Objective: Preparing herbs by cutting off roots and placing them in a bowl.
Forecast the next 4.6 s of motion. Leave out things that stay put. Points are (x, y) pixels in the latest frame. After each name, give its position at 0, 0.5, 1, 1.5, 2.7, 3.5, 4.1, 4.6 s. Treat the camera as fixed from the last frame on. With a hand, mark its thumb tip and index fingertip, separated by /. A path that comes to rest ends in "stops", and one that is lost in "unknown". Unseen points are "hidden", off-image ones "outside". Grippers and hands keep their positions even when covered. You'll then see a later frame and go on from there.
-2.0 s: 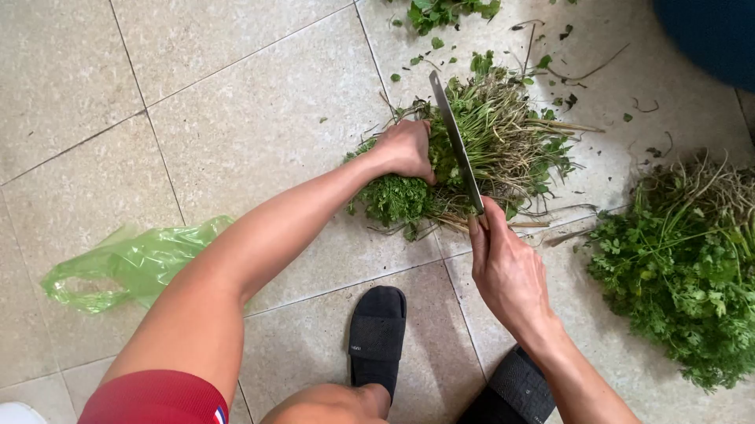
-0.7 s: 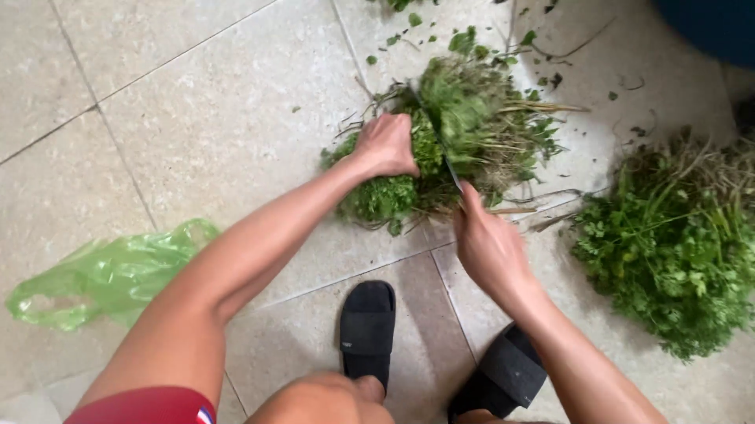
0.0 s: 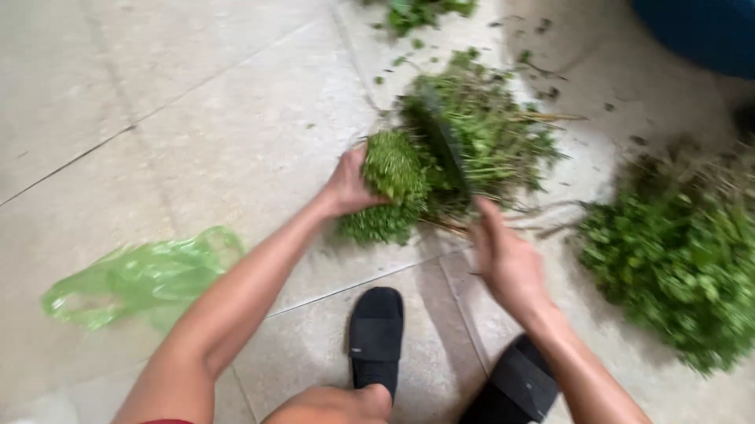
kitchen knife with wooden handle: (458, 167) (467, 159) (470, 137) (434, 164) (434, 164) (434, 164) (434, 164) (428, 159)
bunch of green herbs: (387, 188) (301, 205) (299, 161) (329, 136) outside outside outside outside
clump of herb roots and stems: (490, 132) (413, 139) (360, 131) stops
left hand: (400, 201)/(385, 138) (313, 221)/(278, 166) (318, 191)/(279, 133) (339, 149)/(325, 115) outside outside outside outside
right hand: (472, 230)/(480, 193) (455, 205)/(468, 165) (474, 172)/(489, 131) (530, 97)/(547, 35) unknown

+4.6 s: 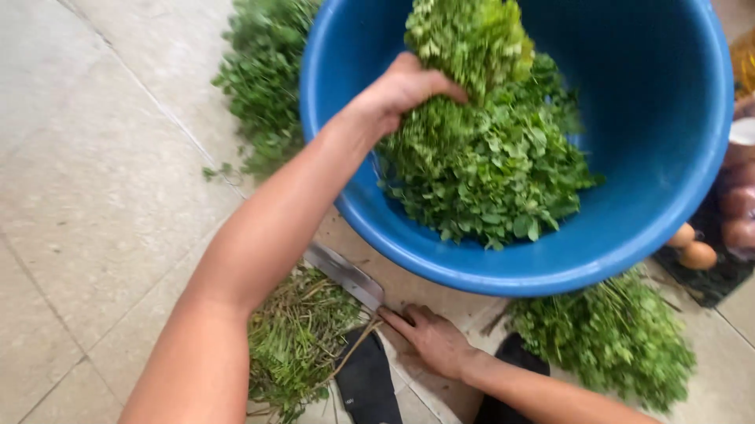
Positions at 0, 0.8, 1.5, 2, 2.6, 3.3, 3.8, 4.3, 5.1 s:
kitchen knife with wooden handle: (368, 294) (570, 131) (509, 108) (502, 99) (507, 125) (520, 116) (738, 16) outside (748, 10)
bunch of green herbs: (458, 71) (480, 9) (479, 90) (477, 85) (469, 102) (417, 43) (426, 99) (440, 103) (505, 128)
large blue plastic basin: (514, 118) (514, 118) (514, 118) (514, 118) (514, 118) (514, 118) (501, 103) (512, 95) (527, 85)
left hand: (464, 97)/(460, 73) (484, 55)/outside (463, 107)/(459, 102) (462, 108)/(462, 106) (469, 111)/(459, 103) (436, 43)/(430, 16) (431, 116)/(426, 61) (450, 121)/(439, 67) (522, 172)/(523, 116)
right hand: (401, 351)/(382, 309) (562, 174)/(574, 143) (518, 117)/(526, 107) (505, 111)/(514, 108) (506, 133)/(514, 131) (523, 150)/(533, 124) (725, 66)/outside (716, 57)/(751, 28) (505, 96)/(563, 17)

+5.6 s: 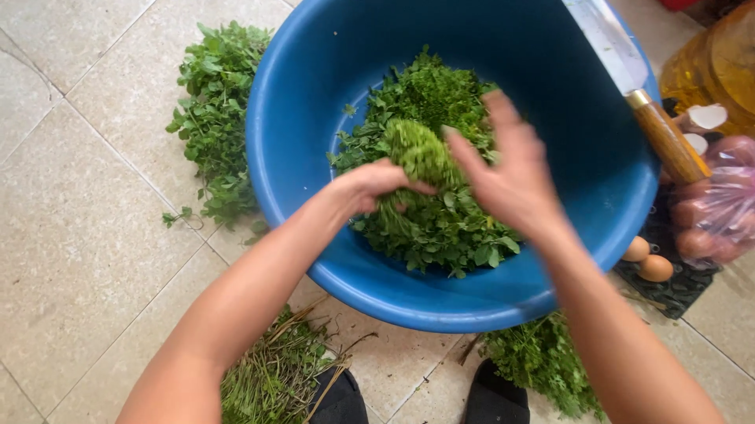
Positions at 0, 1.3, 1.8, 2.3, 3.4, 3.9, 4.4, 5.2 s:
kitchen knife with wooden handle: (632, 87) (470, 153) (460, 160) (459, 187) (734, 310) (705, 343) (662, 392) (662, 392)
bunch of green herbs: (415, 165) (446, 136) (436, 136) (433, 144) (453, 143) (423, 182) hidden hidden
left hand: (433, 191)/(437, 175) (440, 167)/(431, 153) (428, 163)/(422, 152) (419, 160)/(416, 153) (467, 129)/(469, 80) (371, 244)/(363, 219) (421, 206)/(426, 166) (426, 253)/(443, 230)
right hand: (450, 140)/(494, 91) (472, 183)/(483, 169) (460, 189)/(471, 177) (456, 205)/(465, 196) (692, 329)/(699, 338) unknown

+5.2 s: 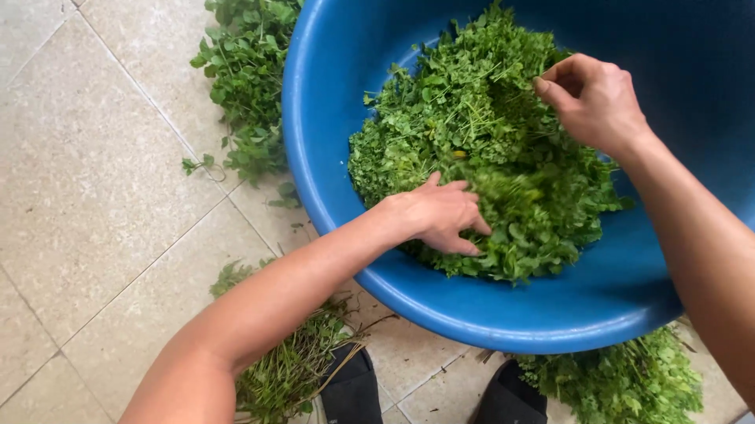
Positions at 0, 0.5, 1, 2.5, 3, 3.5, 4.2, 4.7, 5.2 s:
left hand: (473, 257)/(493, 230) (436, 184)/(446, 140) (434, 170)/(434, 170) (414, 152)/(420, 141) (453, 182)/(467, 109) (464, 197)/(475, 173) (401, 138)/(402, 121) (395, 118)/(407, 104) (422, 102)/(435, 108)
right hand: (539, 84)/(549, 81) (509, 145)/(501, 125) (485, 151)/(470, 132) (475, 146)/(474, 136) (485, 151)/(481, 140) (497, 139)/(482, 137) (492, 146)/(469, 136) (434, 109)/(439, 99) (445, 104)/(440, 107)

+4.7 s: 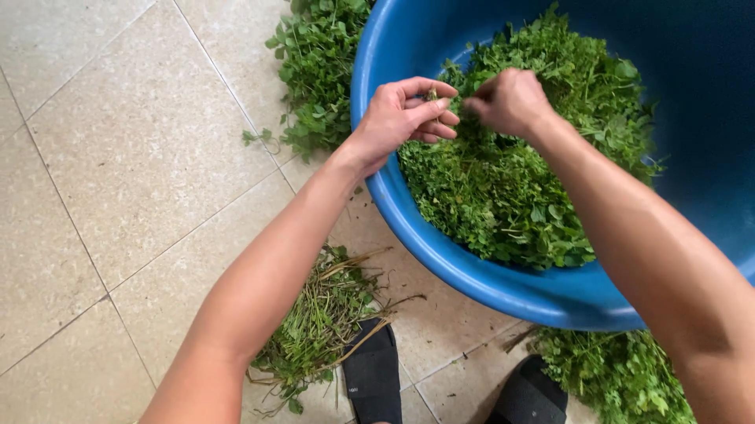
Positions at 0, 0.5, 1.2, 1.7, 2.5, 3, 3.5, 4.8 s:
left hand: (442, 100)/(453, 90) (468, 87)/(476, 97) (460, 92)/(469, 106) (464, 91)/(465, 112) (498, 132)/(505, 138) (349, 198)/(345, 207) (311, 179)/(308, 163) (403, 106)/(412, 110)
right hand: (470, 106)/(475, 98) (487, 92)/(481, 97) (523, 149)/(526, 145) (493, 204)/(499, 195) (513, 154)/(511, 146) (556, 118)/(563, 96) (471, 186)/(443, 163) (581, 118)/(581, 69)

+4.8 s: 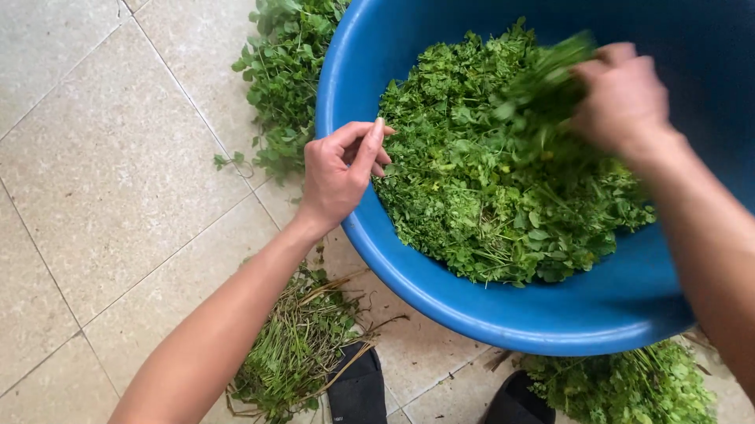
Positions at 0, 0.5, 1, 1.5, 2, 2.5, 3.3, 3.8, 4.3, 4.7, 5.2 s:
left hand: (381, 129)/(392, 131) (321, 115)/(330, 110) (357, 115)/(356, 105) (432, 103)/(439, 94) (413, 101)/(428, 104) (439, 131)/(446, 124) (391, 118)/(393, 131) (323, 213)/(322, 223) (423, 159)/(438, 151) (472, 175)/(479, 167) (440, 135)/(439, 104)
right hand: (573, 127)/(572, 76) (549, 90)/(560, 81) (447, 89)/(454, 87) (465, 101)/(459, 104) (470, 113)/(468, 109) (467, 119)/(461, 115) (449, 142)/(450, 132) (485, 204)/(496, 194) (506, 139)/(496, 148) (515, 110)/(505, 122) (539, 98)/(525, 109)

